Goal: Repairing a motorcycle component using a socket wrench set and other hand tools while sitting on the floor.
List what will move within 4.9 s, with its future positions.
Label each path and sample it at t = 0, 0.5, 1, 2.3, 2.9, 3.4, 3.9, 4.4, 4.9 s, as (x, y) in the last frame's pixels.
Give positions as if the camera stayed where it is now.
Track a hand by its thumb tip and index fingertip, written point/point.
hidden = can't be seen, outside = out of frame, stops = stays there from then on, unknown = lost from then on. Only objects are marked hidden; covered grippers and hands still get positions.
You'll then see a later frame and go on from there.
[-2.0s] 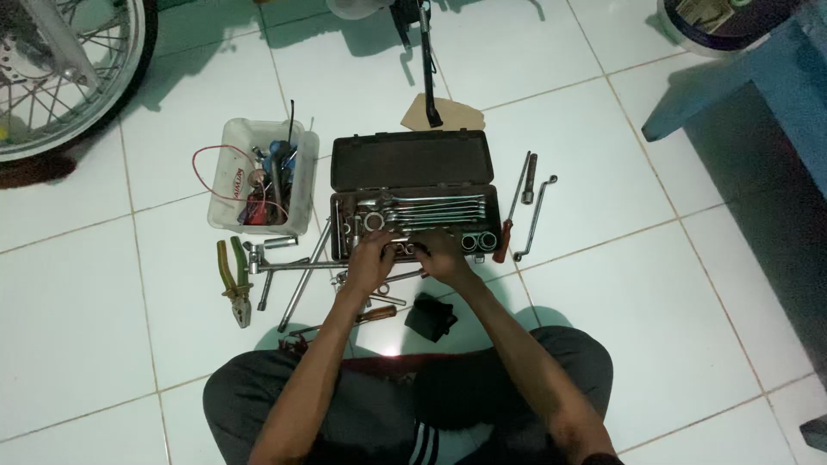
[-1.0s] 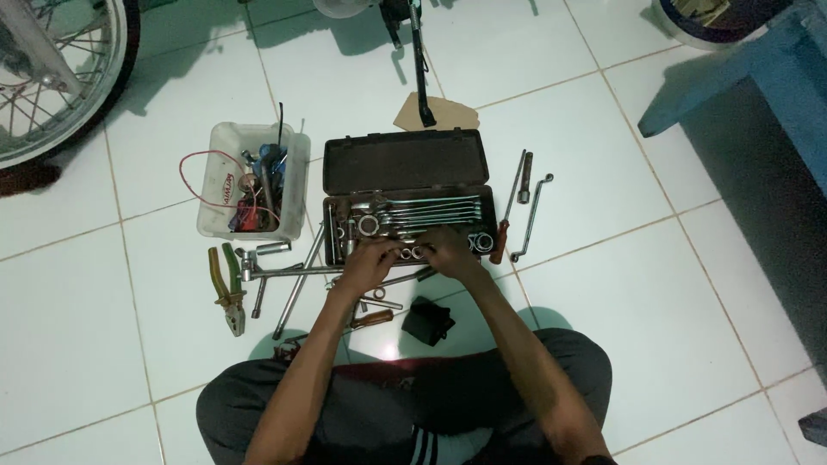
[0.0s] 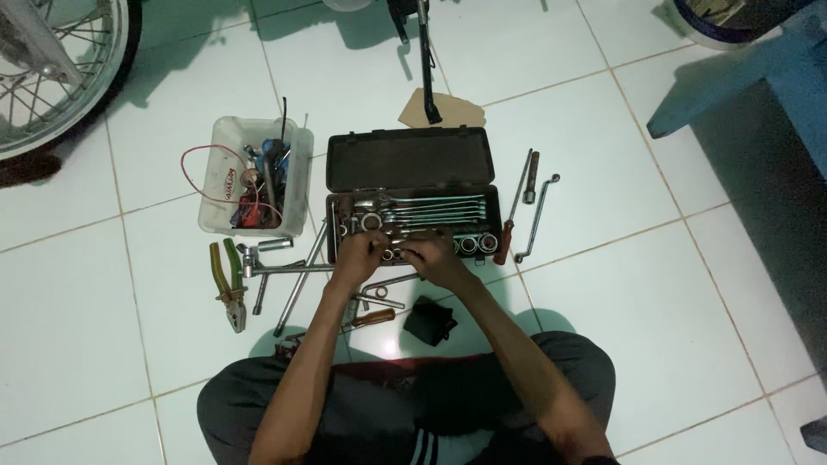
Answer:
left hand: (381, 244)/(389, 242) (379, 242)/(393, 240) (365, 243)/(371, 246) (377, 256)/(370, 261) (377, 261)/(368, 262) (374, 262)/(370, 259) (376, 259)/(370, 258) (332, 250)/(329, 247) (308, 244)/(316, 235)
right hand: (398, 251)/(398, 252) (399, 255)/(398, 251) (402, 251)/(397, 244) (413, 252)/(407, 252) (409, 248)/(401, 245) (412, 250)/(408, 248) (410, 252)/(401, 247) (371, 255)/(375, 250) (354, 253)/(361, 243)

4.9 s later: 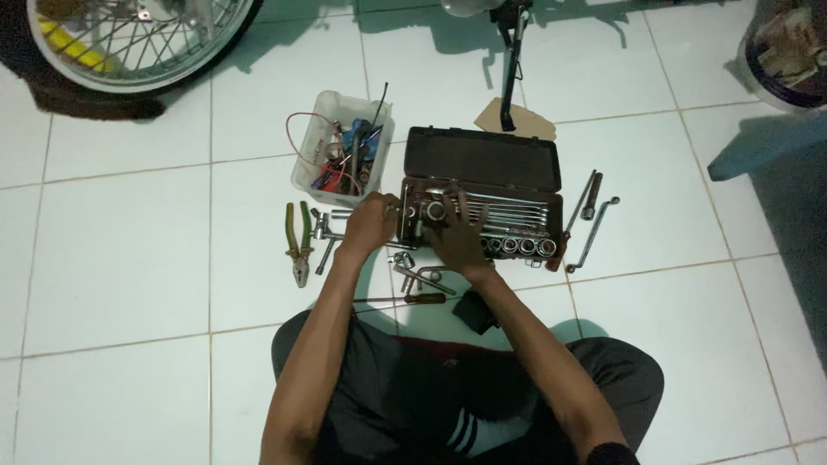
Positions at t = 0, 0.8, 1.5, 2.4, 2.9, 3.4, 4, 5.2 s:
left hand: (392, 211)/(398, 206) (408, 221)/(411, 216) (401, 219)/(409, 215) (399, 219)/(406, 211) (344, 208)/(338, 211) (323, 220)/(328, 217) (335, 218)/(341, 216) (453, 279)/(451, 247)
right hand: (426, 230)/(431, 222) (427, 238)/(431, 231) (428, 239)/(434, 235) (427, 244)/(434, 238) (429, 228)/(441, 243) (389, 237)/(387, 238) (399, 290)/(390, 268) (486, 287)/(493, 276)

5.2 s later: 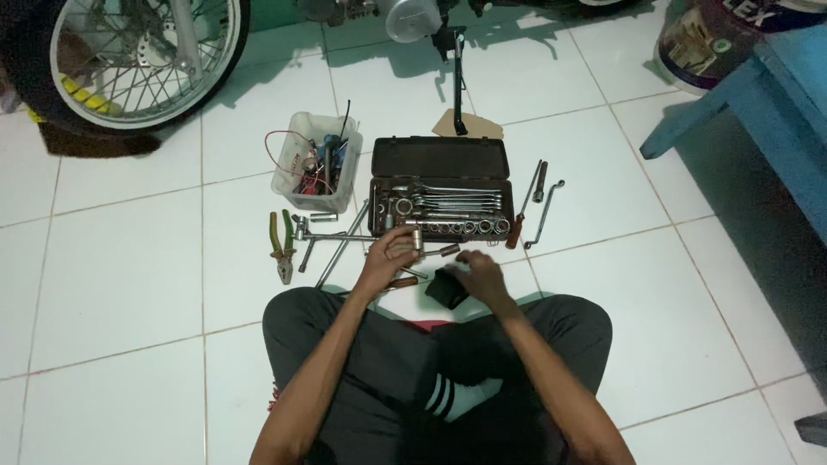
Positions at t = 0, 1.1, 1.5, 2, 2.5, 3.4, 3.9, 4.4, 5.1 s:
dark folded sandpaper sheet: (447, 287) (448, 247) (440, 253) (445, 248) (443, 252) (438, 259) (455, 251) (446, 259) (449, 255)
small chrome socket: (416, 239) (413, 247) (421, 251) (424, 249) (423, 249) (418, 257) (418, 241) (425, 250) (430, 262)
left hand: (416, 255)/(412, 228) (420, 253)/(414, 240) (427, 259)/(422, 249) (425, 256)/(421, 240) (425, 255)/(421, 243) (421, 269)/(422, 247) (421, 247)/(414, 231) (424, 259)/(423, 237) (432, 272)/(430, 248)
right hand: (451, 267)/(457, 257) (460, 246)/(461, 233) (430, 262)/(436, 245) (437, 255)/(443, 237) (439, 252)/(437, 251) (437, 264)/(431, 255) (451, 252)/(457, 237) (442, 258)/(442, 246) (444, 256)/(448, 245)

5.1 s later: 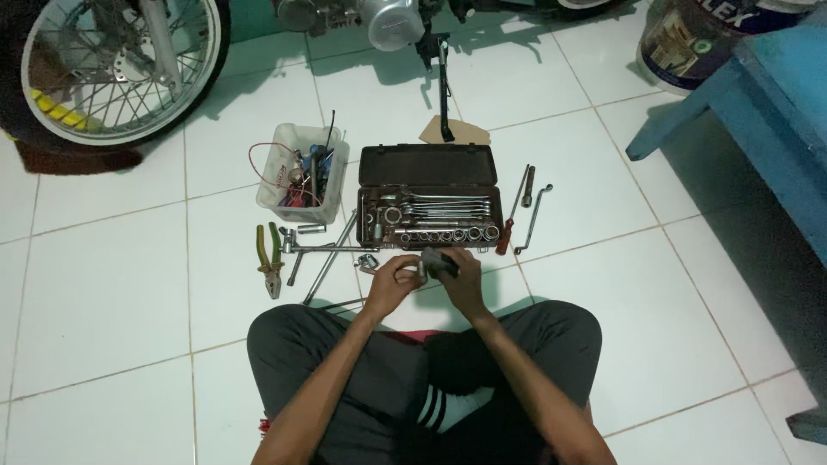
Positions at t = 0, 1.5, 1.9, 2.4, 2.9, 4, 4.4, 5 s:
left hand: (422, 280)/(419, 256) (412, 269)/(410, 247) (417, 277)/(419, 259) (409, 268)/(412, 251) (420, 275)/(418, 256) (417, 271)/(414, 250) (420, 278)/(417, 257) (414, 269)/(414, 249)

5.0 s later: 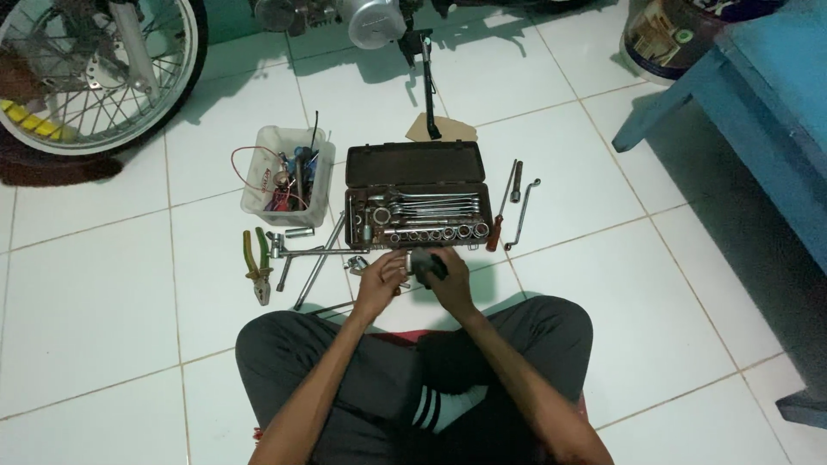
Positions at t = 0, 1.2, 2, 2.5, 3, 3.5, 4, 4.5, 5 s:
left hand: (404, 270)/(404, 249) (402, 266)/(396, 254) (402, 276)/(407, 262) (413, 278)/(417, 268) (400, 266)/(399, 253) (410, 274)/(404, 254) (407, 270)/(406, 250) (407, 271)/(404, 253) (404, 270)/(399, 254)
right hand: (425, 266)/(426, 250) (427, 263)/(431, 250) (420, 280)/(413, 268) (425, 265)/(422, 255) (425, 271)/(420, 254) (420, 268)/(420, 256) (420, 261)/(427, 250) (419, 274)/(419, 256) (422, 276)/(418, 258)

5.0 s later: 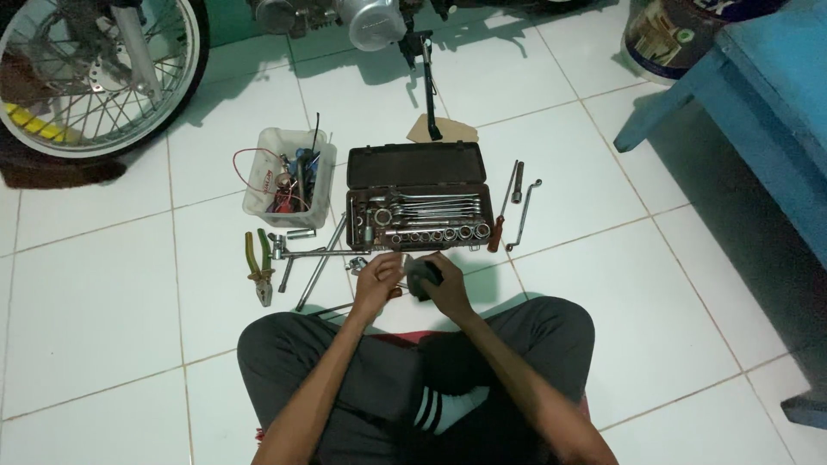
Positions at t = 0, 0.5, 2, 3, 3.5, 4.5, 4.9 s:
left hand: (403, 272)/(398, 255) (409, 275)/(410, 261) (407, 274)/(406, 257) (405, 271)/(404, 256) (403, 271)/(402, 257) (402, 268)/(401, 255) (408, 280)/(412, 269)
right hand: (421, 277)/(417, 259) (431, 261)/(433, 248) (419, 276)/(416, 264) (423, 269)/(429, 254) (420, 278)/(420, 260) (416, 273)/(416, 265) (424, 281)/(416, 267)

